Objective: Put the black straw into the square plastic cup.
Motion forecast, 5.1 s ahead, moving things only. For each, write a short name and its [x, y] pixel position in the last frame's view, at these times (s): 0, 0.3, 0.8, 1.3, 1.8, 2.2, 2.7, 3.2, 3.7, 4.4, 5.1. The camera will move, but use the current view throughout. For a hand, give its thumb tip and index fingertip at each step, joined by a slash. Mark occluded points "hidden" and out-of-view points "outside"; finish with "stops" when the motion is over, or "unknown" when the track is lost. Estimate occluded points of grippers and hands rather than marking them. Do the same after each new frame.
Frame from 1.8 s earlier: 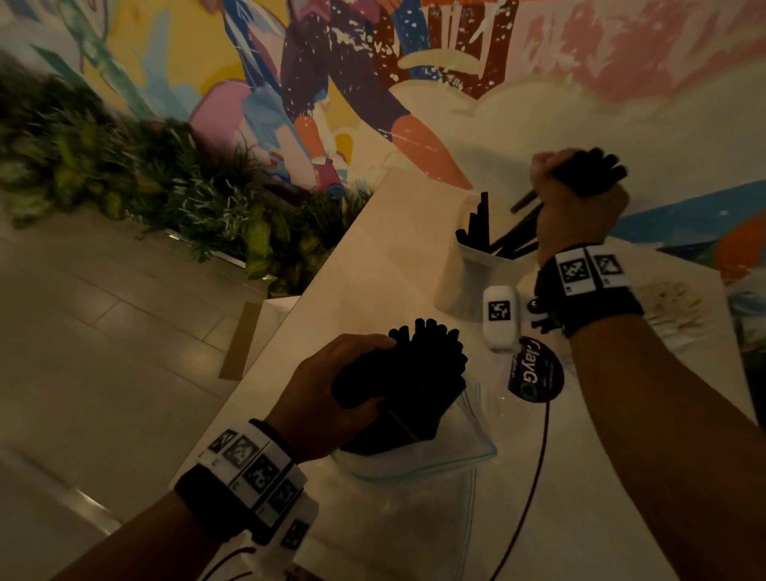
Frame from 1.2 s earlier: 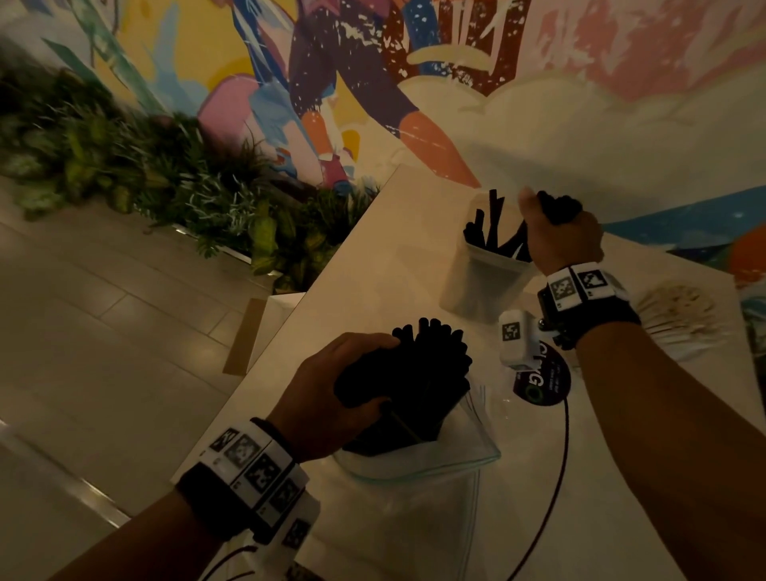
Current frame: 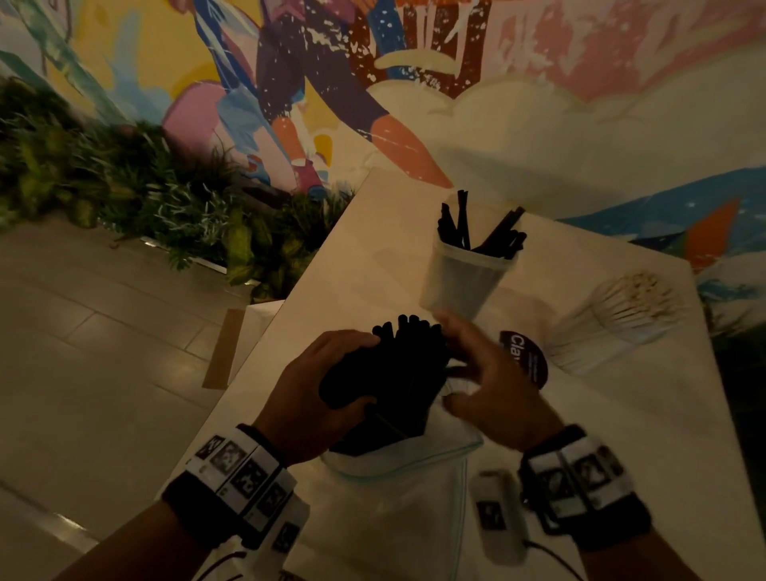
small bunch of black straws: hidden hidden [453, 376] [457, 377] [440, 375] [447, 373] [445, 373] [484, 377] [636, 238] [525, 201] hidden
left hand: [374, 396]/[376, 338] [386, 403]/[384, 340] [383, 378]/[390, 339] [383, 376]/[388, 331] [380, 371]/[390, 329] [380, 373]/[388, 331] [373, 377]/[385, 330] [370, 376]/[382, 331] [372, 376]/[382, 328] [366, 373]/[380, 326] [366, 372]/[380, 326]
right hand: [430, 398]/[430, 311] [405, 395]/[415, 346] [417, 380]/[430, 350] [433, 370]/[447, 343] [416, 369]/[424, 336] [412, 364]/[434, 368] [400, 365]/[440, 380] [470, 341]/[465, 357] [697, 145]/[671, 167] [521, 150]/[526, 157] [479, 202]/[492, 196]

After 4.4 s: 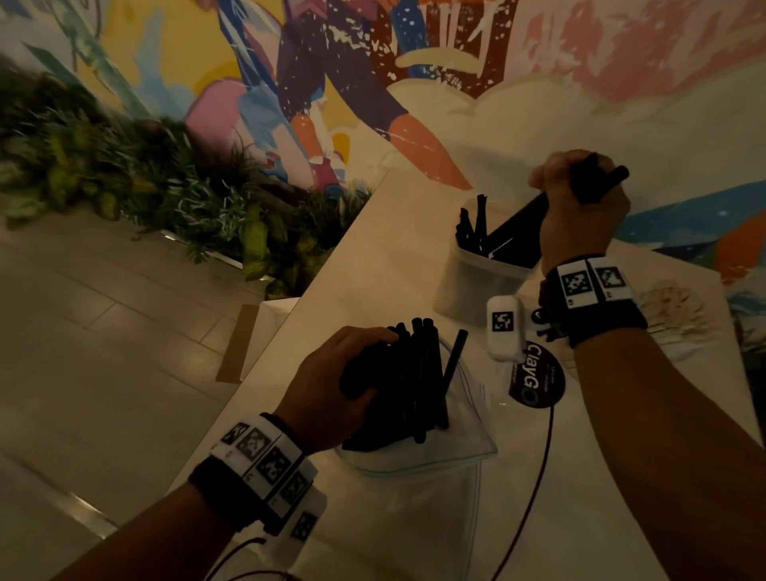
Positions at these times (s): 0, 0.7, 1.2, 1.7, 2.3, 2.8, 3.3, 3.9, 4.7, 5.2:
small bunch of black straws: hidden hidden hidden hidden hidden [452, 384] [475, 376] [505, 383] [585, 158] [540, 188]
left hand: [379, 382]/[395, 335] [378, 381]/[395, 334] [378, 381]/[394, 333] [404, 423]/[399, 329] [403, 395]/[404, 335] [399, 396]/[402, 337] [399, 399]/[405, 342] [400, 402]/[403, 347] [396, 401]/[398, 345] [391, 397]/[396, 349]
right hand: [549, 156]/[555, 164] [501, 208]/[515, 202] [501, 217]/[522, 189] [418, 440]/[459, 319] [407, 395]/[423, 354] [422, 385]/[428, 361] [453, 368]/[456, 360] [470, 372]/[479, 371] [622, 113]/[574, 139] [510, 161]/[520, 159]

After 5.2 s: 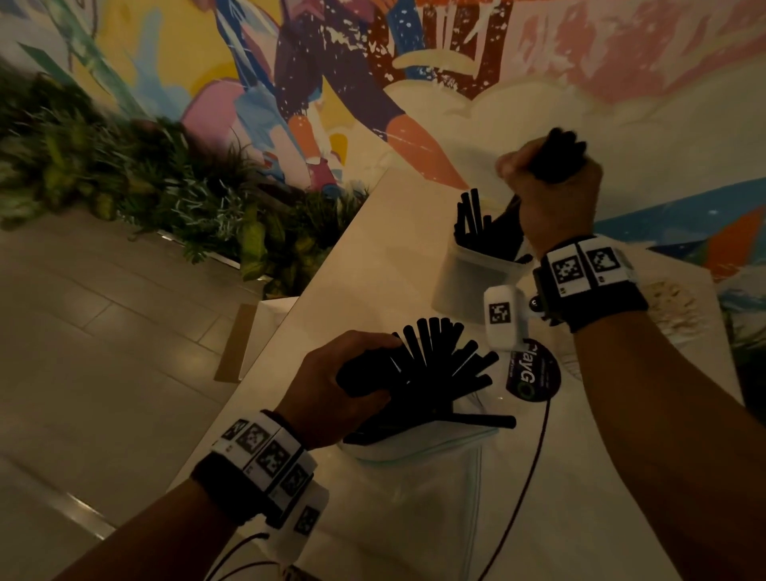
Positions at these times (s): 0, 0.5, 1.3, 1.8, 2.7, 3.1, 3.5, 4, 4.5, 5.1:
large bundle of black straws: [410, 381] [407, 381] [407, 378] [405, 379] [389, 383] [392, 382] [394, 380] [395, 379] [396, 381] [395, 385]
small bunch of black straws: [535, 186] [517, 230] hidden hidden hidden hidden hidden hidden hidden hidden
small bunch of black straws: hidden hidden hidden hidden [447, 388] [457, 384] [466, 379] [469, 388] [592, 335] [574, 197]
right hand: [506, 160]/[516, 157] [496, 197]/[525, 216] [498, 201]/[502, 175] [454, 393]/[465, 329] [415, 381]/[426, 368] [431, 376]/[441, 366] [443, 377]/[450, 375] [436, 376]/[453, 387] [566, 286]/[601, 286] [561, 153]/[572, 138]

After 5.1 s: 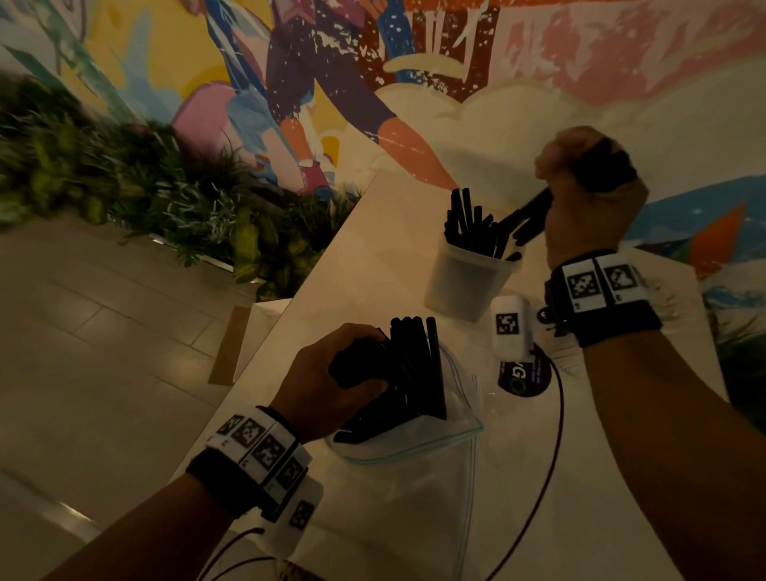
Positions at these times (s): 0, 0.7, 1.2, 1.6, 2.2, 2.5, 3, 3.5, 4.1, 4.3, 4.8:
small bunch of black straws: [560, 194] [556, 196] [532, 221] [518, 226] hidden hidden hidden hidden hidden hidden hidden
small bunch of black straws: hidden hidden hidden hidden hidden hidden [442, 374] [464, 375] [489, 385] [477, 382] [529, 355]
left hand: [387, 381]/[384, 340] [386, 380]/[383, 338] [384, 382]/[382, 338] [384, 381]/[380, 336] [385, 382]/[381, 335] [396, 387]/[386, 312] [415, 367]/[418, 334] [403, 365]/[404, 339] [401, 371]/[402, 343] [400, 371]/[400, 334] [399, 376]/[397, 346]
right hand: [547, 151]/[557, 137] [557, 147]/[566, 146] [528, 174]/[521, 201] [529, 173]/[600, 133] [491, 214]/[518, 193] [408, 371]/[411, 301] [418, 379]/[425, 357] [437, 368]/[450, 358] [473, 377]/[482, 368] [460, 381]/[465, 370] [498, 337]/[537, 336]

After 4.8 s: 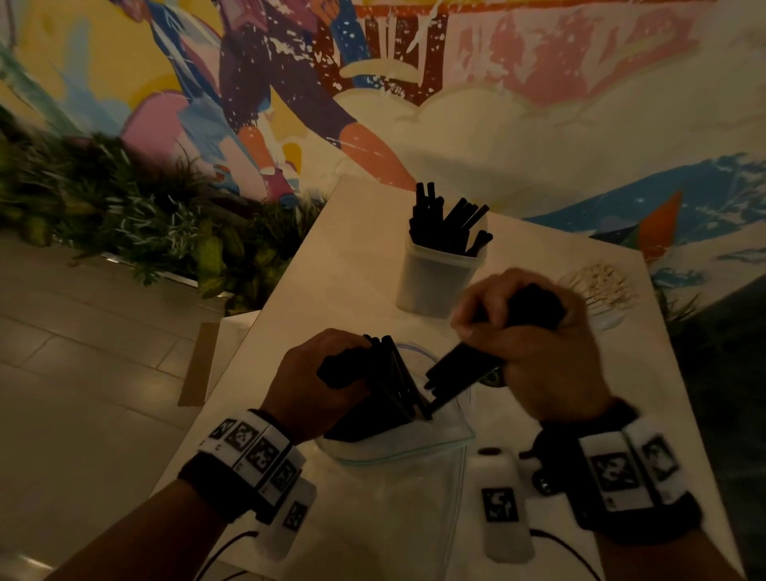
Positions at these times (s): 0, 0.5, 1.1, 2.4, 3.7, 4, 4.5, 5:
small bunch of black straws: [493, 345] [567, 159] [514, 172] hidden hidden hidden hidden hidden
small bunch of black straws: hidden hidden hidden hidden hidden [401, 374] [444, 372] [452, 380]
left hand: [373, 378]/[370, 348] [374, 376]/[371, 342] [373, 377]/[370, 343] [373, 377]/[369, 347] [380, 376]/[374, 331] [379, 374]/[374, 338] [372, 376]/[374, 347] [374, 378]/[375, 340]
right hand: [464, 331]/[499, 327] [550, 127]/[578, 118] [499, 151]/[513, 141] [492, 168]/[507, 143] [375, 381]/[378, 331] [378, 382]/[384, 363] [422, 359]/[440, 352] [433, 375]/[443, 362]

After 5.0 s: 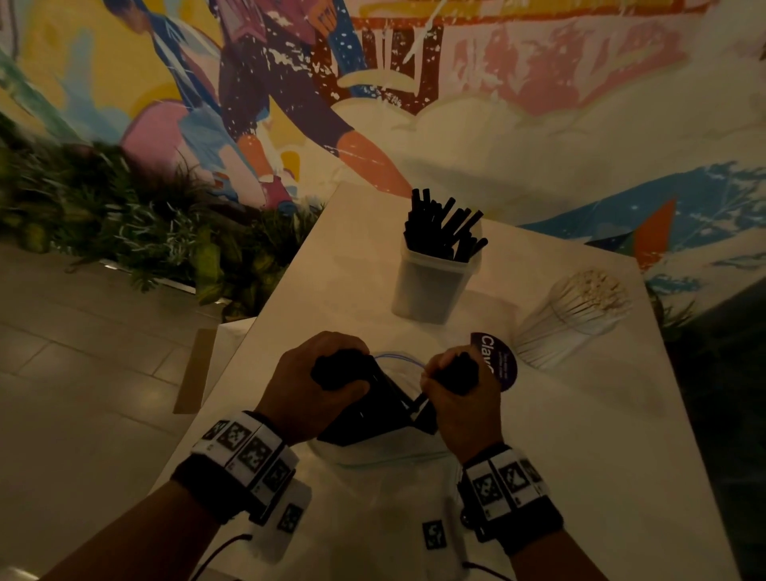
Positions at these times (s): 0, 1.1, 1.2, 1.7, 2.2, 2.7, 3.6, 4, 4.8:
large bundle of black straws: [357, 395] [358, 400] [358, 402] [358, 404] [358, 407] [357, 405] [347, 401] [343, 410] [348, 414]
small bunch of black straws: [445, 386] [603, 146] [584, 141] [506, 200] [480, 220] hidden hidden hidden hidden
small bunch of black straws: hidden hidden hidden hidden hidden hidden [380, 380] [384, 390] [435, 392]
left hand: [366, 384]/[368, 346] [366, 390]/[365, 353] [366, 391]/[365, 356] [366, 394]/[365, 359] [366, 396]/[365, 359] [366, 395]/[363, 358] [368, 397]/[363, 332] [368, 404]/[364, 353] [366, 403]/[360, 375]
right hand: [427, 380]/[436, 368] [567, 129]/[616, 101] [553, 119]/[603, 85] [482, 189]/[500, 175] [481, 163]/[465, 213] [440, 197]/[449, 194] [367, 409]/[367, 339] [363, 405]/[363, 368] [414, 390]/[418, 379]

